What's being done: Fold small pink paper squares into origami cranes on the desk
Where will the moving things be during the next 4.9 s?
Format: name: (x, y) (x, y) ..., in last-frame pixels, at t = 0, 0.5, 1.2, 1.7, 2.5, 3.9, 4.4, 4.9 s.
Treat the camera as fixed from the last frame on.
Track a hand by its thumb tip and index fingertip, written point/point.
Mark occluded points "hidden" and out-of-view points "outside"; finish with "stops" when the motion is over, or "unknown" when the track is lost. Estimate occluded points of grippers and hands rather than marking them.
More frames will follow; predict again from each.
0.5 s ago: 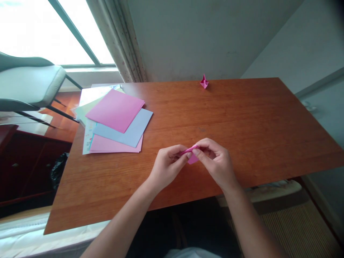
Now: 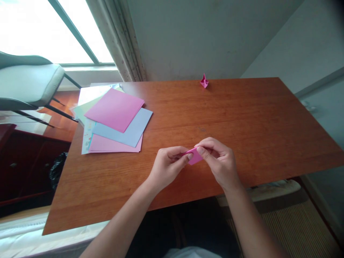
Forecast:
small folded pink origami paper: (194, 156) (193, 154) (195, 152) (195, 154) (192, 154) (187, 159) stops
left hand: (196, 158)/(194, 162) (191, 155)/(192, 158) (187, 156)/(193, 153) (190, 155)/(192, 159) (189, 151)/(191, 156) (184, 169)/(189, 164) stops
right hand: (198, 148)/(196, 151) (198, 147)/(196, 151) (201, 149)/(198, 152) (200, 149)/(199, 152) (194, 147)/(193, 153) (190, 153)/(190, 161) (199, 157)/(192, 158) (195, 163)/(189, 162)

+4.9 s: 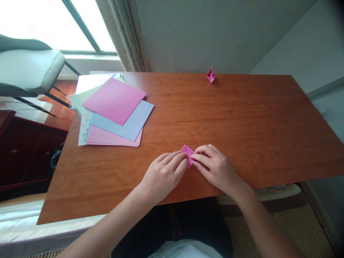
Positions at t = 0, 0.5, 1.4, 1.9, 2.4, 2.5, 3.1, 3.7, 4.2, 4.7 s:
left hand: (184, 166)/(188, 162) (184, 165)/(187, 163) (182, 160)/(185, 155) (181, 167)/(190, 157) (182, 161)/(183, 160) (181, 160)/(183, 157) (185, 157)/(187, 156) (183, 157)/(185, 157) stops
right hand: (196, 162)/(189, 159) (195, 161)/(189, 160) (192, 159)/(185, 157) (192, 161)/(187, 159) (193, 159)/(187, 160) (193, 158)/(187, 159) (192, 155)/(189, 158) (198, 156)/(195, 158) (201, 157)/(198, 160) (199, 154)/(198, 158)

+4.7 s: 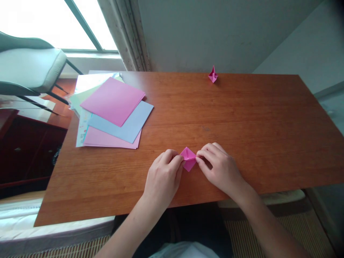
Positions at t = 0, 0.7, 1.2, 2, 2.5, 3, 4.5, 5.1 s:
left hand: (183, 162)/(184, 163) (183, 160)/(186, 160) (183, 157)/(186, 156) (183, 156)/(185, 156) (183, 156)/(186, 154) (187, 157)/(188, 153) (180, 156)/(185, 152) (184, 157)/(185, 150)
right hand: (199, 157)/(198, 162) (194, 157)/(191, 159) (191, 154)/(192, 157) (190, 153)/(192, 157) (189, 153)/(191, 156) (191, 153)/(190, 156) (192, 159)/(193, 160) (197, 159)/(197, 162)

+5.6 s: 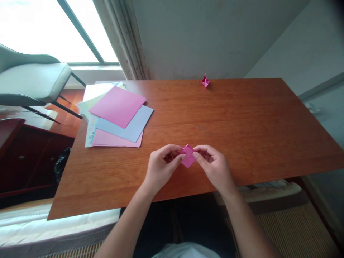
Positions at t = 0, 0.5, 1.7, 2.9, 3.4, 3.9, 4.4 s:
left hand: (186, 156)/(184, 152) (183, 155)/(186, 151) (183, 153)/(185, 151) (183, 158)/(187, 157) (182, 155)/(182, 156) (179, 149)/(179, 151) (179, 149)/(178, 152)

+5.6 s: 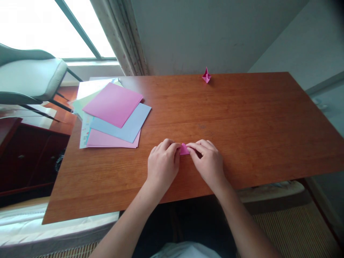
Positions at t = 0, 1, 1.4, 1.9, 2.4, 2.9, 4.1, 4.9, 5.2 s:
left hand: (178, 149)/(180, 149) (179, 149)/(179, 149) (180, 150)/(179, 150) (179, 150)/(179, 149) (176, 150)/(178, 149) (177, 155)/(178, 153) (179, 159)/(178, 158) stops
right hand: (189, 148)/(186, 147) (189, 148)/(187, 150) (187, 149)/(187, 152) (199, 151)/(190, 151) (187, 150)/(187, 150) stops

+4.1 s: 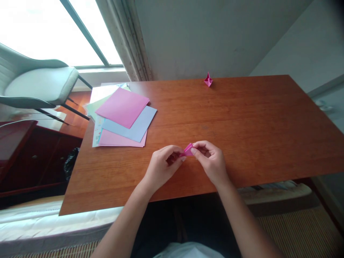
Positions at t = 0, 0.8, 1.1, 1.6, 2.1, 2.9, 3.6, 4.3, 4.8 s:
small folded pink origami paper: (188, 150) (187, 151) (187, 151) (188, 150) (188, 150) (187, 151) (185, 152) (184, 150) (181, 158)
right hand: (191, 150)/(191, 149) (191, 150)/(191, 149) (191, 150)/(191, 150) (192, 150)/(193, 149) (192, 151)/(192, 150) (191, 150)/(194, 148) (184, 156)/(184, 151) (190, 151)/(185, 147) (185, 156)/(183, 156)

